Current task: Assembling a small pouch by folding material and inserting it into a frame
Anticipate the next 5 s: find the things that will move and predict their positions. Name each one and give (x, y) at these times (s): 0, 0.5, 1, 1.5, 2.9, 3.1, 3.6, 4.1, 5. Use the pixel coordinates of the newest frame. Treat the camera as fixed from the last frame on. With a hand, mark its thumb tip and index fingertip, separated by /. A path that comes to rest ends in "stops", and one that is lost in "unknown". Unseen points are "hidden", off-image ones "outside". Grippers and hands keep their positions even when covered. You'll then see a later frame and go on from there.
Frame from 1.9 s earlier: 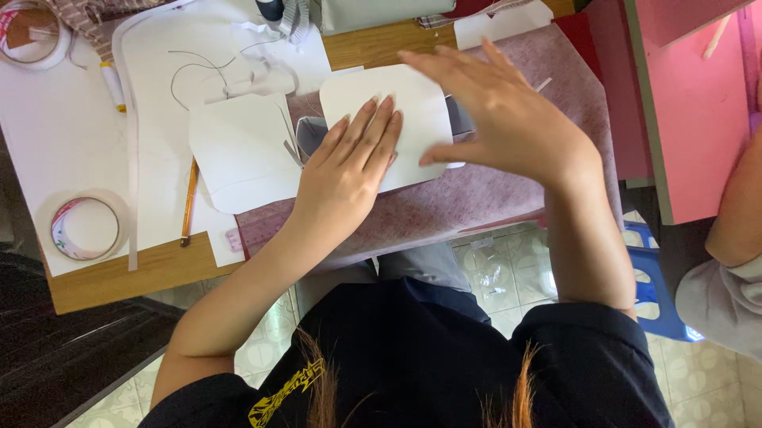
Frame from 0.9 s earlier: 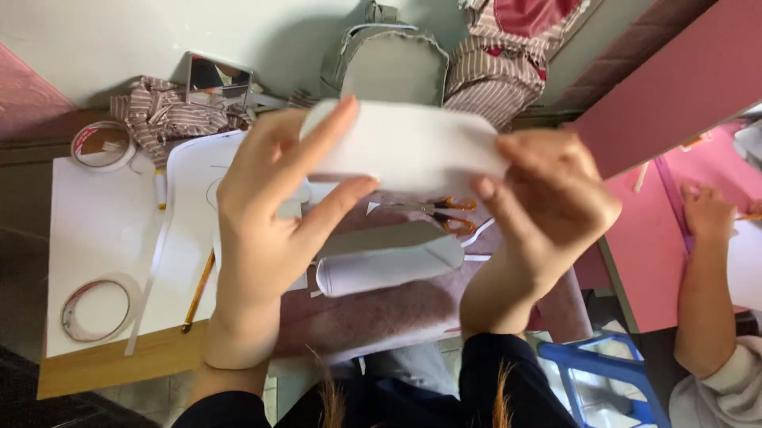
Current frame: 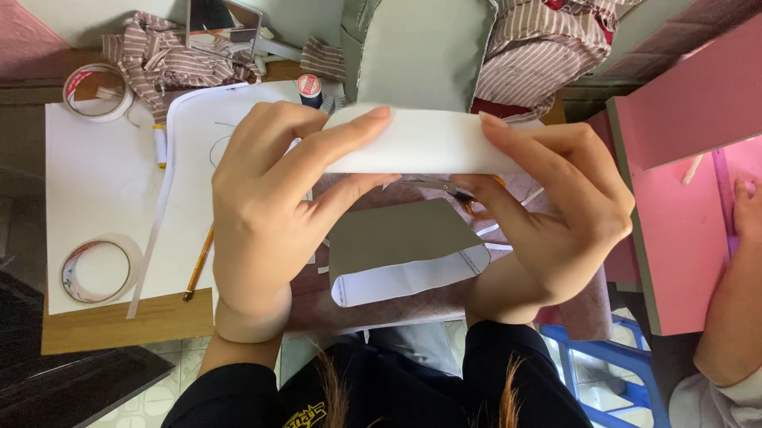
white paper pattern piece: (419, 143) (426, 145) (412, 126) (415, 132) (434, 135) (442, 144) (439, 151) (436, 139) (435, 143)
left hand: (388, 154)/(372, 115) (401, 169)/(370, 107) (394, 161)/(387, 119) (400, 145)/(404, 112) (446, 221)/(437, 219) (445, 231)/(446, 252) (444, 230)/(440, 259) (404, 194)/(424, 211) (397, 227)/(398, 187)
right hand: (459, 155)/(500, 125) (467, 155)/(515, 134) (489, 139)/(500, 133) (464, 151)/(499, 125) (476, 218)/(500, 218) (521, 244)/(498, 247) (531, 252)/(502, 251) (538, 211)/(515, 215) (541, 207)/(502, 214)

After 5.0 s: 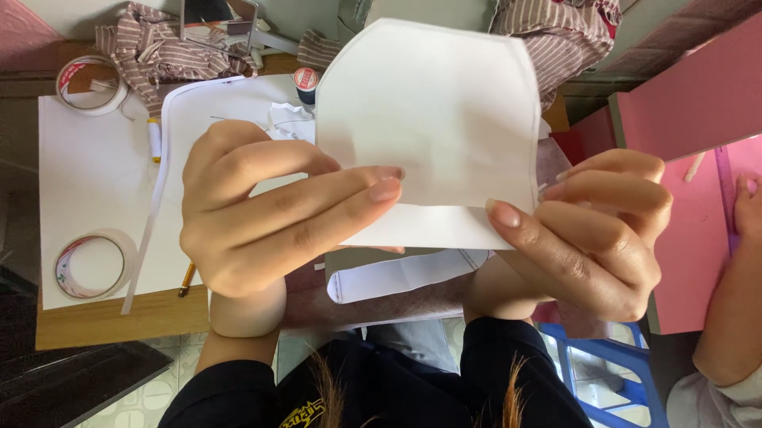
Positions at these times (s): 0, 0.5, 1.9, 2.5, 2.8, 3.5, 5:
white paper pattern piece: (426, 140) (424, 146) (429, 139) (435, 149) (432, 154) (422, 143) (432, 186)
left hand: (386, 227)/(388, 186) (416, 213)/(433, 194) (420, 231)/(434, 200) (444, 187)/(431, 184) (447, 193)/(450, 202) (426, 186)/(423, 166) (369, 138)/(362, 100)
right hand: (535, 207)/(495, 214) (496, 202)/(487, 202) (475, 227)/(450, 207) (467, 210)/(481, 199) (454, 209)/(474, 201) (479, 182)/(465, 186) (522, 149)/(552, 114)

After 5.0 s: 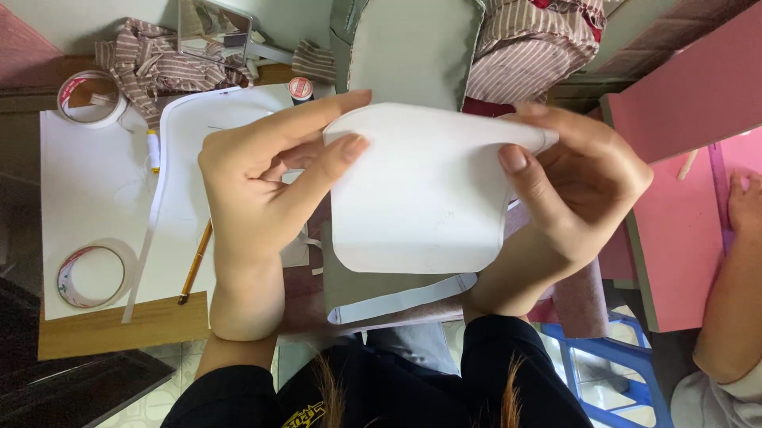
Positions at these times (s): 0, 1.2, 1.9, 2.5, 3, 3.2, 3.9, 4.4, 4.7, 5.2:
white paper pattern piece: (423, 184) (415, 182) (409, 186) (416, 189) (414, 200) (414, 200) (421, 215) (421, 220) (421, 181) (455, 149)
left hand: (361, 139)/(353, 102) (406, 227)/(401, 145) (402, 208)/(402, 153) (408, 192)/(407, 157) (405, 194)/(405, 169) (405, 194)/(405, 169) (398, 188)/(400, 167) (396, 188)/(400, 166) (321, 143)/(321, 116) (394, 171)/(404, 98)
right hand: (509, 146)/(536, 111) (452, 187)/(465, 144) (445, 188)/(464, 159) (444, 188)/(458, 155) (447, 192)/(455, 170) (447, 190)/(455, 172) (452, 186)/(456, 167) (452, 191)/(456, 162) (495, 318)/(565, 150) (439, 214)/(511, 131)

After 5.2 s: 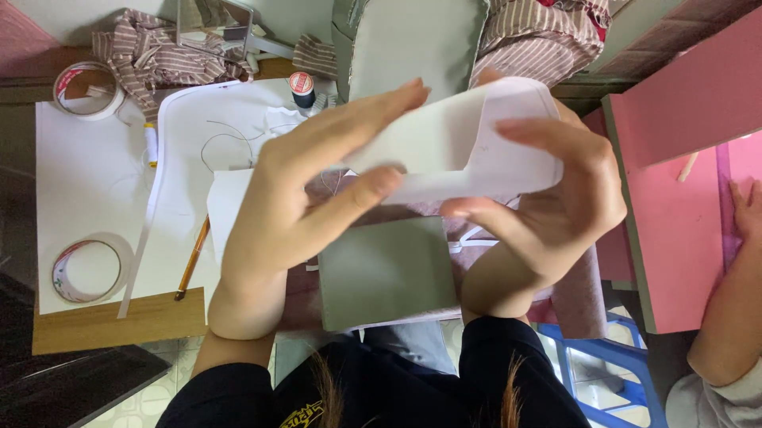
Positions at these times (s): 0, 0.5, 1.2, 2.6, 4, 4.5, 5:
white paper pattern piece: (462, 147) (483, 141) (467, 129) (409, 143) (412, 152) (401, 137) (422, 202)
left hand: (399, 169)/(411, 93) (416, 179)/(413, 83) (397, 159)/(397, 112) (348, 136)/(349, 144) (357, 137)/(346, 118) (344, 141)/(332, 115) (418, 198)/(416, 107)
right hand: (445, 213)/(520, 130) (484, 235)/(586, 98) (479, 181)/(494, 184) (492, 208)/(477, 211) (454, 219)/(460, 194) (450, 194)/(441, 173) (453, 215)/(462, 167)

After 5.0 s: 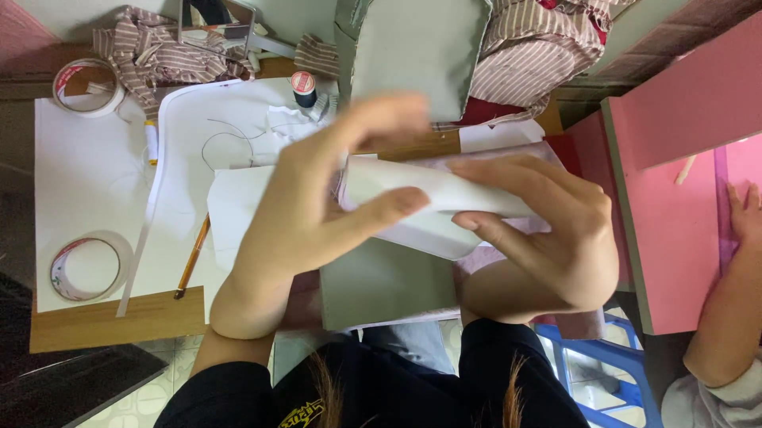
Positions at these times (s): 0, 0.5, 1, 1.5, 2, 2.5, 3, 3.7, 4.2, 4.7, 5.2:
white paper pattern piece: (426, 202) (459, 240) (453, 253) (443, 238) (441, 229) (432, 239) (426, 239) (428, 243) (429, 242) (447, 243) (443, 243)
left hand: (425, 198)/(423, 108) (459, 236)/(469, 192) (449, 216)/(455, 198) (435, 206)/(443, 193) (431, 202)/(441, 181) (420, 199)/(427, 186) (426, 205)/(430, 183) (409, 198)/(418, 186) (404, 197)/(419, 181) (428, 203)/(432, 199) (417, 204)/(423, 194)
right hand: (457, 216)/(467, 168) (477, 234)/(490, 197) (471, 229)/(476, 202) (468, 219)/(474, 191) (465, 211)/(466, 178) (456, 206)/(461, 185) (474, 213)/(454, 183) (482, 208)/(464, 191) (490, 215)/(474, 194) (473, 267)/(516, 220) (464, 266)/(511, 223)

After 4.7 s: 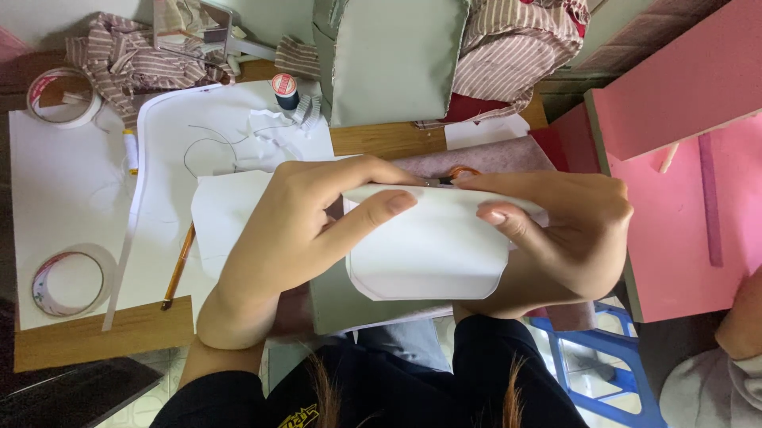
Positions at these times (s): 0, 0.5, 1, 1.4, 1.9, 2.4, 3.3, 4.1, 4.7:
white paper pattern piece: (429, 240) (424, 241) (415, 243) (391, 241) (431, 186) (440, 171) (358, 310) (358, 303) (363, 306)
left hand: (407, 201)/(413, 197) (396, 202)/(403, 192) (401, 208)/(403, 191) (400, 209)/(395, 190) (356, 226)/(347, 185) (314, 331)/(298, 303) (326, 332)/(331, 294) (322, 331)/(321, 294) (324, 326)/(314, 290)
right hand: (459, 263)/(493, 214) (449, 262)/(489, 218) (452, 214)/(440, 190) (419, 213)/(418, 186) (475, 167)/(466, 137) (518, 162)/(520, 129) (379, 333)/(378, 299) (370, 329)/(376, 298) (397, 316)/(387, 298)

